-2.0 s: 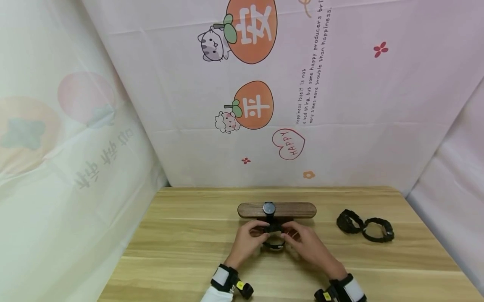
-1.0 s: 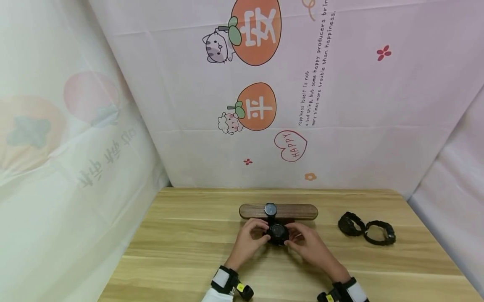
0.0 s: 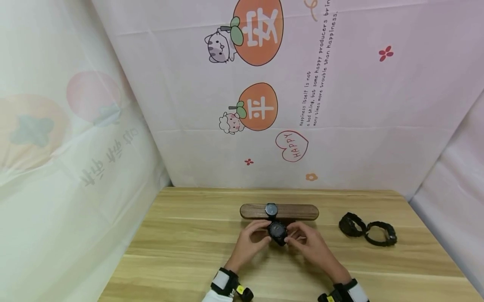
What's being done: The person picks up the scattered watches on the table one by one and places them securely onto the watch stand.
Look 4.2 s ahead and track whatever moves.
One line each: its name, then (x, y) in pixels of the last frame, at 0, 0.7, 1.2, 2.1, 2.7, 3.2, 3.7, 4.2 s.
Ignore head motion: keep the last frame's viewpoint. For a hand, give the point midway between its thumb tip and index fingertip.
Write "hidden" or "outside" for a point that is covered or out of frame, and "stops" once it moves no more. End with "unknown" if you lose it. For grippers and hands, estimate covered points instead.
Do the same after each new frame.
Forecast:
black analog sports watch: (278, 232) (277, 233) (277, 234) (278, 237) (276, 237) (271, 233) (264, 230) (254, 225)
left hand: (276, 229) (281, 232) (282, 234) (282, 235) (280, 235) (276, 233) (268, 229) (258, 224)
right hand: (290, 235) (285, 234) (283, 236) (308, 216) (314, 212) stops

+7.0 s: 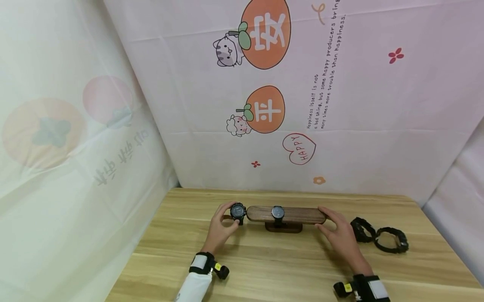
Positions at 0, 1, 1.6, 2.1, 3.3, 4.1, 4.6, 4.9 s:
black analog sports watch: (238, 211) (243, 211) (247, 211) (250, 211) (255, 212) (259, 213) stops
left hand: (243, 211) (247, 210) (252, 210) (254, 211) (260, 212) (263, 212) (267, 212) (268, 213)

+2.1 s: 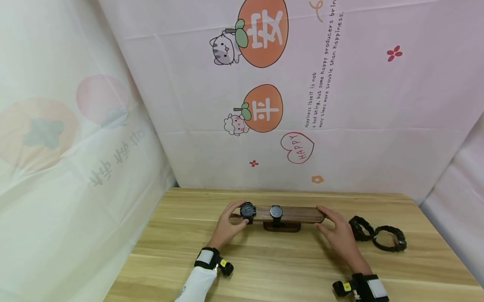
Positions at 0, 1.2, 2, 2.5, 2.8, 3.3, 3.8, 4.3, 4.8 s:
black analog sports watch: (248, 211) (253, 212) (258, 212) stops
left hand: (252, 210) (258, 211) (262, 212) (265, 212) (266, 212) (266, 212) (266, 212) (263, 213) (255, 215)
right hand: (321, 217) (321, 217) (321, 217) (322, 217) (321, 217) (321, 217) (321, 217) (322, 217) (337, 220)

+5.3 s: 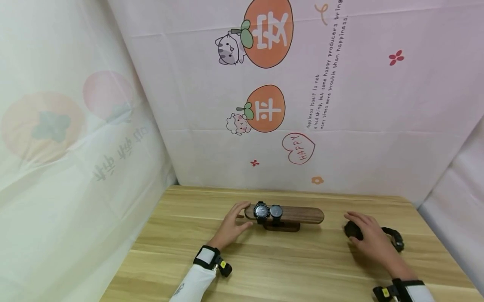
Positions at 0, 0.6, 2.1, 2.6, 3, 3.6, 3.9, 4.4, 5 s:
black digital sports watch: (353, 231) (353, 232) (351, 230) (350, 228) (349, 226) (346, 224) (345, 223) (342, 221) (336, 219)
right hand: (352, 228) (356, 230) (353, 230) (351, 228) (350, 227) (347, 225) (346, 224) (342, 222) (337, 220)

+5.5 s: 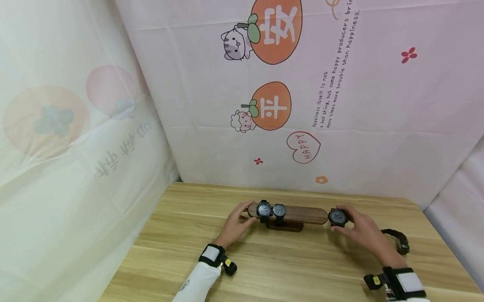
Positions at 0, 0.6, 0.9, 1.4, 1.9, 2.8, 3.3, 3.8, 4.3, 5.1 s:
black digital sports watch: (338, 218) (335, 216) (332, 215) (330, 216) (328, 215) (323, 215) (320, 215) (318, 215) (315, 214) (310, 214)
right hand: (338, 218) (336, 217) (334, 215) (331, 215) (329, 216) (324, 215) (321, 215) (318, 215) (316, 214) (312, 214)

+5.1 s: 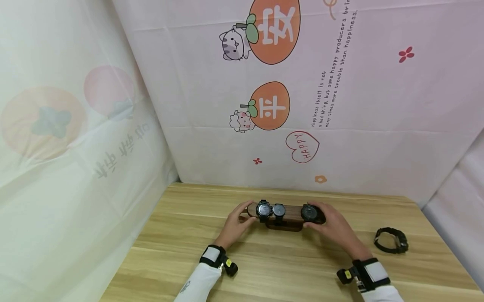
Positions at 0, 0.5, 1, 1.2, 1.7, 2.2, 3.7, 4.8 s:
black digital sports watch: (309, 213) (307, 213) (306, 213) (305, 212) (304, 212) (301, 212) (296, 212) (297, 212)
right hand: (311, 213) (309, 213) (308, 213) (307, 213) (305, 212) (303, 213) (297, 212) (314, 216)

